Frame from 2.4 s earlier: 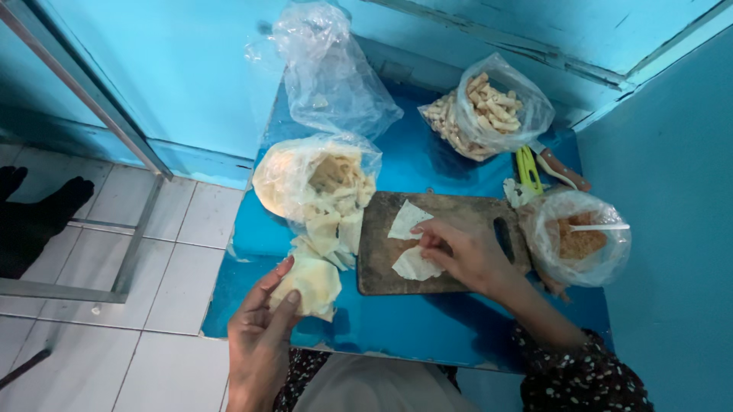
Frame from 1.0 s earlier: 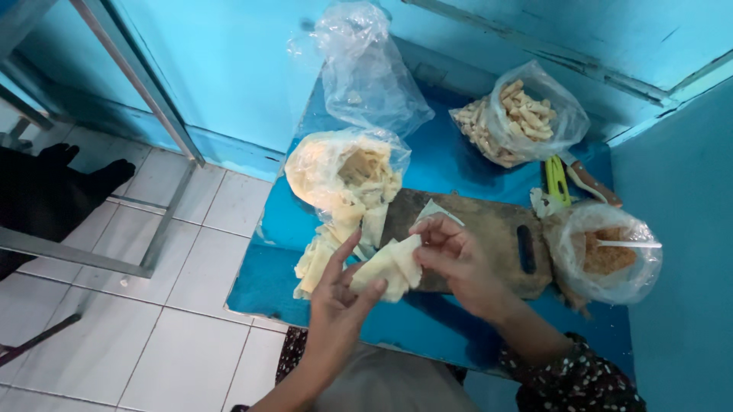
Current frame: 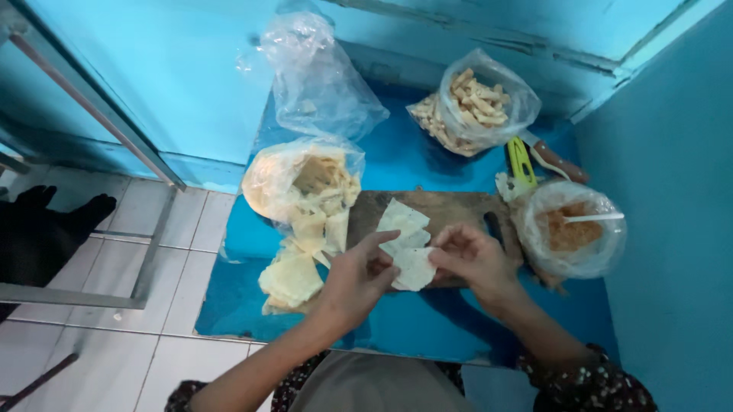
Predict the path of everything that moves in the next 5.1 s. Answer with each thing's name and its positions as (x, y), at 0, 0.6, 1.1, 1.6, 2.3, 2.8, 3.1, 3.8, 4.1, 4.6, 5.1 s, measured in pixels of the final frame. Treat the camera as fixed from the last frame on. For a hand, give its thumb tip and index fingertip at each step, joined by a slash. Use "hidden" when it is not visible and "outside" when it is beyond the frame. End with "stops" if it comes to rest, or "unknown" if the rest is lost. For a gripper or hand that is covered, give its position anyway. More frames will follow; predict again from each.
left hand: (396, 271)/(396, 231) (380, 272)/(387, 250) (399, 273)/(403, 246) (391, 264)/(392, 237) (390, 256)/(388, 234) (389, 258)/(388, 238) (383, 263)/(386, 236) (385, 255)/(388, 229) (375, 250)/(375, 233) (356, 268)/(350, 261) (378, 274)/(369, 264)
right hand: (436, 253)/(438, 242) (423, 259)/(429, 253) (411, 206)/(378, 193) (348, 178)/(346, 178) (423, 217)/(398, 195) (440, 233)/(429, 206) (431, 260)/(403, 238) (400, 175)/(367, 159) (380, 156)/(370, 142) (536, 238)/(533, 207) (534, 247)/(527, 211)

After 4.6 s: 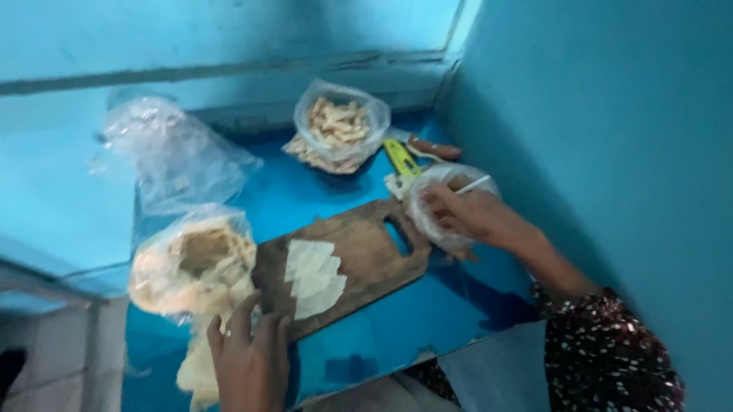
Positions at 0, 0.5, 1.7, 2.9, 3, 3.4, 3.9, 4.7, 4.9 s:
left hand: (286, 318)/(278, 314) (309, 315)/(297, 309) (309, 317)/(297, 311) (316, 304)/(314, 292) (318, 304)/(315, 290) (319, 318)/(317, 299) (319, 315)/(314, 299) (316, 301)/(314, 296) (313, 292)/(311, 289)
right hand: (441, 219)/(426, 194) (447, 226)/(427, 198) (345, 301)/(324, 289) (350, 284)/(340, 244) (350, 279)/(341, 244) (340, 289)/(335, 247) (348, 311)/(334, 276) (324, 282)/(310, 250) (332, 285)/(321, 256)

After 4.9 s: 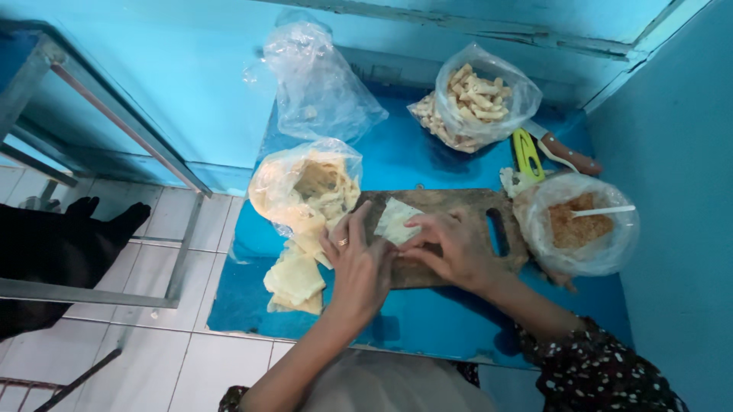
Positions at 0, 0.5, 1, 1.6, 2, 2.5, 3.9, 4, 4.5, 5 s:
thin pale pastry wrapper piece: (396, 251) (402, 248) (402, 244) (395, 225) (404, 207) (504, 106) hidden hidden hidden hidden
left hand: (392, 253)/(390, 250) (395, 253)/(389, 249) (394, 252)/(391, 251) (384, 251)/(389, 220) (395, 252)/(383, 222) (395, 256)/(396, 248) (406, 274)/(405, 268) (406, 282)/(407, 269) (388, 249)/(373, 236) (377, 255)/(373, 242)
right hand: (411, 254)/(413, 223) (408, 250)/(411, 221) (409, 244)/(411, 224) (401, 224)/(394, 204) (416, 229)/(405, 203) (515, 99)/(528, 75) (548, 241)/(544, 199) (549, 242)/(541, 198) (527, 212)/(555, 163) (404, 253)/(399, 233)

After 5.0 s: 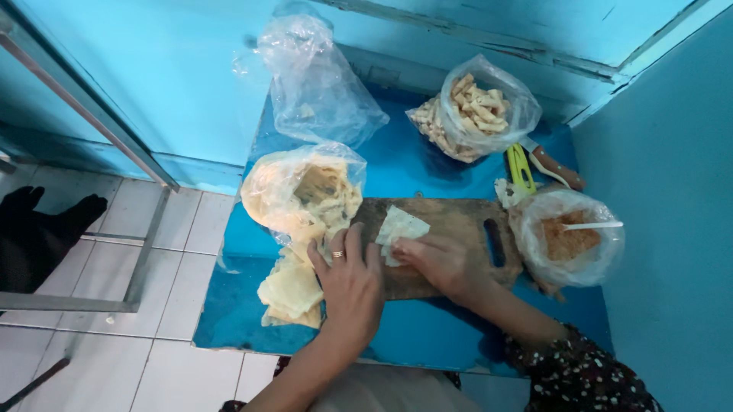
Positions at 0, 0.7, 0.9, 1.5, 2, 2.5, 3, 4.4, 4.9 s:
thin pale pastry wrapper piece: (394, 250) (394, 250) (394, 250) (394, 250) (402, 246) (406, 246) (408, 242) (398, 235) (399, 231)
left hand: (373, 263)/(369, 250) (375, 268)/(374, 255) (382, 267)/(383, 254) (386, 261)/(377, 248) (388, 259)/(387, 256) (385, 260)/(396, 239) (390, 249)/(394, 234) (388, 244)/(387, 239) (389, 244)/(390, 227)
right hand: (401, 262)/(398, 241) (506, 225)/(521, 194) (555, 245)/(567, 218) (456, 237)/(467, 212) (418, 248)/(423, 220) (421, 236)/(428, 205) (424, 238)/(435, 205) (402, 243)/(404, 216) (408, 238)/(412, 219)

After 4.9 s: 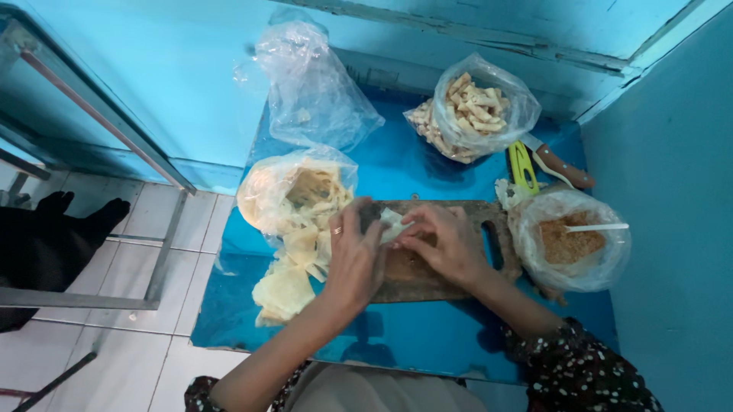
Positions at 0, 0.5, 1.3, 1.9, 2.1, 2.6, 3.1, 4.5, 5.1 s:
thin pale pastry wrapper piece: (394, 233) (392, 237) (396, 235) (394, 236) (388, 234) (392, 217) (514, 93) hidden hidden
triangular pale pastry wrapper piece: (391, 216) (391, 216) (391, 216) (391, 216) (391, 216) (391, 216) (391, 216) hidden (400, 276)
left hand: (385, 246)/(386, 230) (376, 255)/(389, 229) (385, 239)/(380, 234) (385, 231)/(383, 223) (371, 231)/(373, 216) (382, 248)/(380, 232) (393, 242)/(390, 226) (397, 219)/(398, 210) (371, 280)/(375, 259)
right hand: (406, 240)/(409, 221) (400, 236)/(404, 220) (400, 235)/(405, 207) (399, 226)/(403, 208) (396, 217)/(395, 202) (394, 223)/(390, 206) (524, 78)/(514, 66) (541, 132)/(551, 82) (538, 256)/(544, 217)

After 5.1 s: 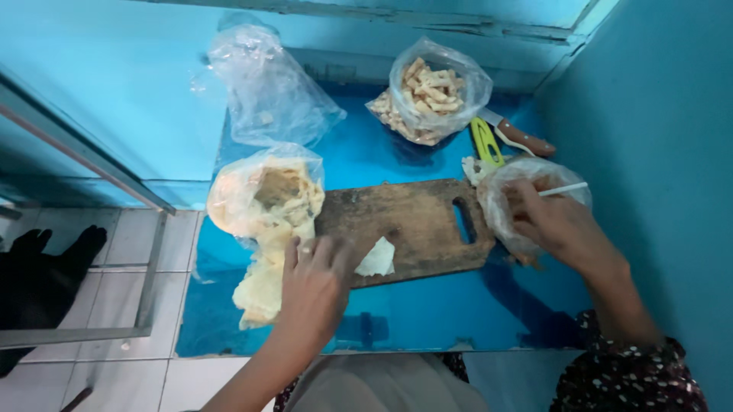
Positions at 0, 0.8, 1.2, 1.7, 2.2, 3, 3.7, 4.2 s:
triangular pale pastry wrapper piece: (376, 260) (341, 264) (320, 266) (330, 264) (350, 260) (336, 261) (333, 258) (334, 253)
left hand: (352, 271)/(353, 249) (341, 276)/(341, 250) (336, 283)/(339, 253) (336, 277)/(336, 256) (352, 272)/(357, 253) (348, 291)/(349, 267) (351, 278)/(350, 269) (345, 276)/(346, 267)
right hand: (512, 226)/(512, 188) (403, 251)/(405, 204) (361, 274)/(351, 252) (391, 253)/(386, 219) (384, 262)/(383, 224) (383, 266)/(383, 230) (371, 269)/(364, 234) (372, 268)/(367, 245)

